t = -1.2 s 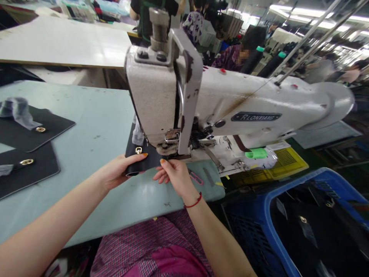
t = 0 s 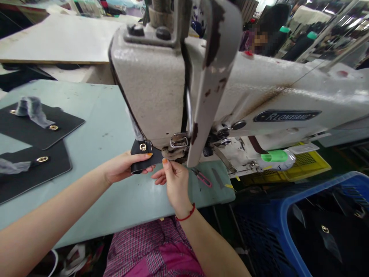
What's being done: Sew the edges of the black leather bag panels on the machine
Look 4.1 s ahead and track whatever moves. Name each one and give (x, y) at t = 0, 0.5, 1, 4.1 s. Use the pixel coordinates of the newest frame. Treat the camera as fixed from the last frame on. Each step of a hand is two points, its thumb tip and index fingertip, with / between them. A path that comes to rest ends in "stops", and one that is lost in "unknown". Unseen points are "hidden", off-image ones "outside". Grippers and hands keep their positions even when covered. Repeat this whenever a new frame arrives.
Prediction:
black leather bag panel with wrapped handle: (150, 149) (146, 151) (142, 148) (133, 179)
left hand: (152, 159)/(153, 161) (151, 160)/(149, 165) (153, 166)/(152, 170) (129, 256)/(150, 243)
right hand: (165, 158)/(157, 174) (164, 156)/(156, 172) (165, 157)/(160, 176) (185, 170)/(182, 179)

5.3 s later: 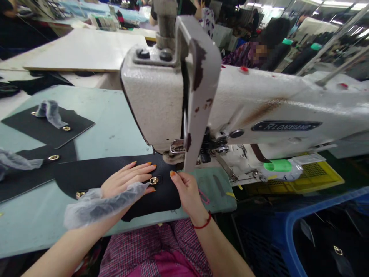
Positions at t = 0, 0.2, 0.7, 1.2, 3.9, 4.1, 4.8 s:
black leather bag panel with wrapped handle: (118, 183) (120, 179) (128, 179) (130, 184) (134, 171) (139, 169) (136, 172)
left hand: (148, 187)/(150, 177) (150, 180)/(149, 172) (150, 178)/(148, 169) (149, 173)/(148, 165) unknown
right hand: (172, 174)/(178, 188) (171, 168)/(177, 182) (173, 187)/(171, 200) (171, 190)/(167, 198) (171, 164)/(173, 182) (171, 164)/(172, 180) (172, 166)/(171, 178)

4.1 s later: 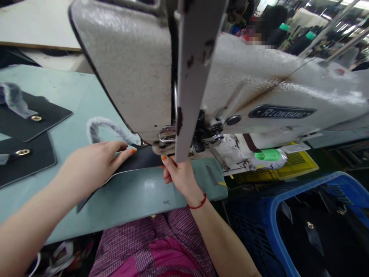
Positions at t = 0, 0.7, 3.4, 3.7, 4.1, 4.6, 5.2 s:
black leather bag panel with wrapped handle: (127, 162) (124, 165) (128, 199) (137, 211) (164, 201) (158, 208) (155, 217)
left hand: (134, 151)/(125, 154) (160, 159)/(155, 171) unknown
right hand: (162, 155)/(165, 173) (164, 158)/(163, 170) (153, 160)/(155, 175) (157, 163)/(165, 178) (162, 167)/(168, 177) (164, 199)/(164, 202) (166, 201)/(166, 216)

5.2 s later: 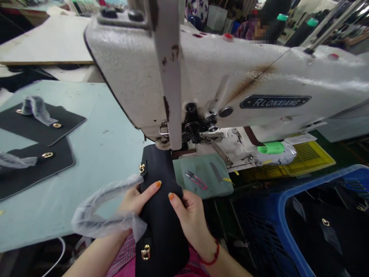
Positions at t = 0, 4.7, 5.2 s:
black leather bag panel with wrapped handle: (161, 209) (142, 152) (142, 152)
right hand: (171, 195)/(172, 208) (160, 154)/(156, 166) (159, 153)/(156, 166)

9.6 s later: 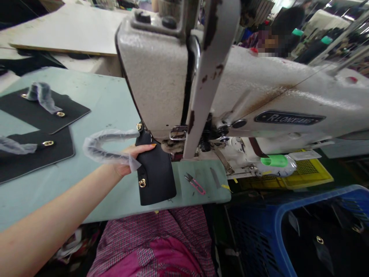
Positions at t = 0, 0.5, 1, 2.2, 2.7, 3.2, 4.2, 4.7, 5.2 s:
black leather bag panel with wrapped handle: (155, 160) (159, 163) (164, 168) (159, 161) (157, 153) (153, 150) (155, 155) (154, 155) (156, 151)

